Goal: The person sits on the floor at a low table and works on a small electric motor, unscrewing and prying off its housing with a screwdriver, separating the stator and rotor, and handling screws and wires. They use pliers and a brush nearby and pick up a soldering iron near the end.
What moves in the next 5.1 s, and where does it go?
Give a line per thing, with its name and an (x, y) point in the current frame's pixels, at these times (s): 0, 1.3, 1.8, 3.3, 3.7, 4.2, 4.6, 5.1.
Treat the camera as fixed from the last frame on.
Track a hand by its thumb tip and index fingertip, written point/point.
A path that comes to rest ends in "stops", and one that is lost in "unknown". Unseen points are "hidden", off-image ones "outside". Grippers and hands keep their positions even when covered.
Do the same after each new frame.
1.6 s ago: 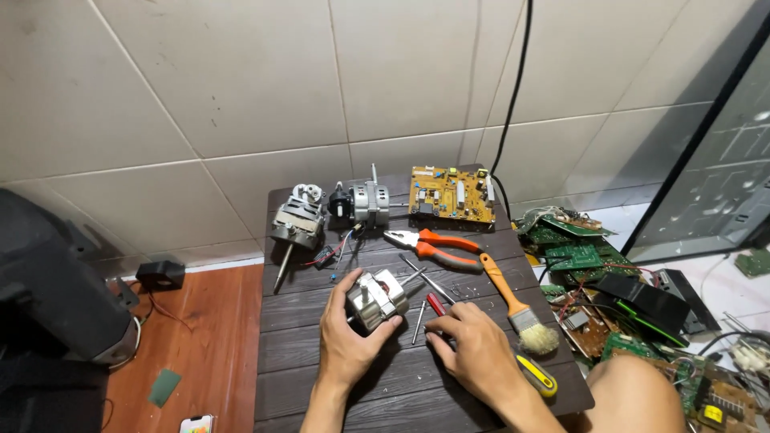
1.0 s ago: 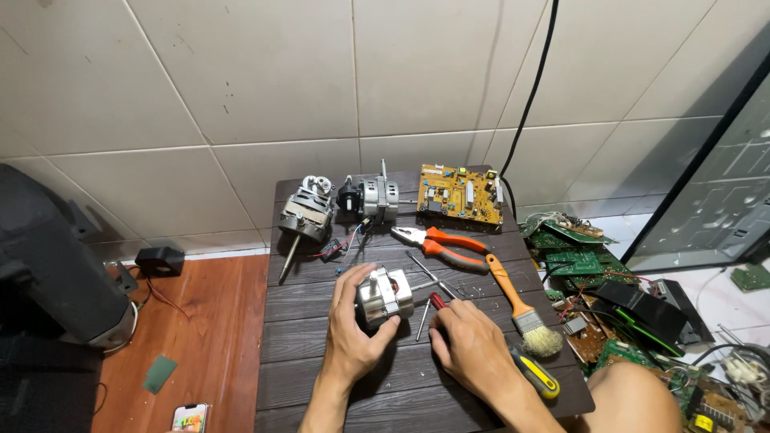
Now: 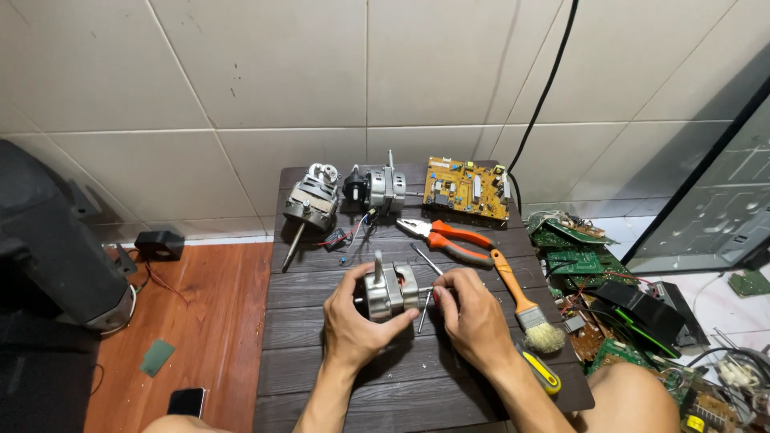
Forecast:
left hand: (414, 313)/(376, 264) (409, 295)/(361, 247) stops
right hand: (440, 293)/(440, 287) (430, 300)/(428, 286) (431, 300)/(429, 286) (432, 298)/(430, 283) (472, 307)/(477, 284) (535, 327)/(542, 311) (540, 331)/(549, 312) (638, 315)/(637, 316)

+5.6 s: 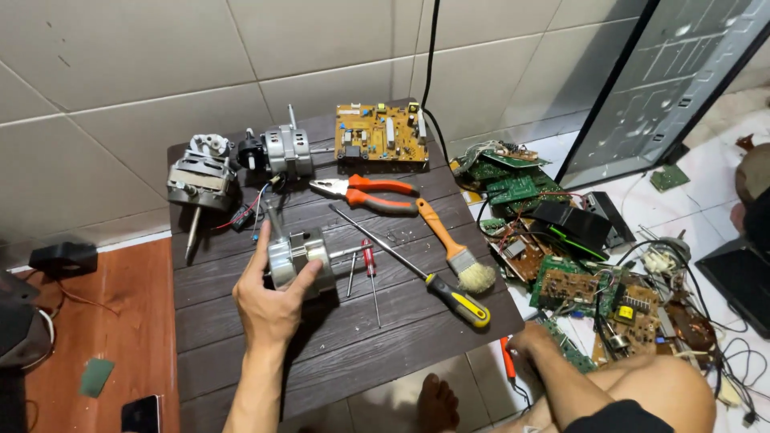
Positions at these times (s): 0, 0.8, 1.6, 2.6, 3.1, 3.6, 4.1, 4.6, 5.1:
orange-handled soldering iron: (508, 356) (616, 260) (656, 203) (411, 287) (403, 291) (421, 297) (415, 294) (443, 250) (463, 241)
left hand: (324, 266)/(269, 223) (314, 268)/(258, 225) (308, 267)/(252, 224) (310, 262)/(255, 221) (308, 263)/(254, 222) (305, 264)/(255, 223) (302, 261)/(250, 227) (305, 267)/(250, 224) (355, 313)/(340, 288)
right hand: (506, 347)/(521, 340) (617, 281)/(623, 271) (661, 209)/(631, 244) (409, 309)/(401, 300) (396, 320)/(387, 308) (424, 319)/(423, 305) (423, 315)/(420, 301) (454, 275)/(447, 255) (472, 270)/(469, 249)

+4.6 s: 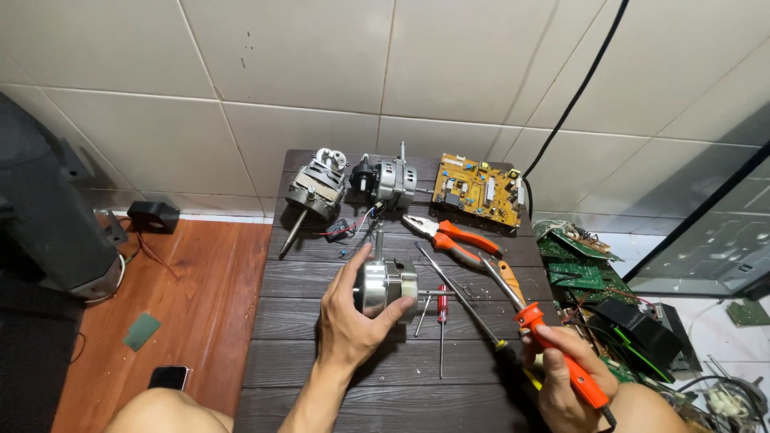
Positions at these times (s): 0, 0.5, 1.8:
orange-handled soldering iron: (533, 321) (559, 319) (565, 334)
left hand: (412, 299)/(367, 245) (434, 356)/(426, 327) (421, 327)/(425, 320)
right hand: (547, 350)/(543, 328) (568, 352)/(566, 329) (573, 368)/(569, 342)

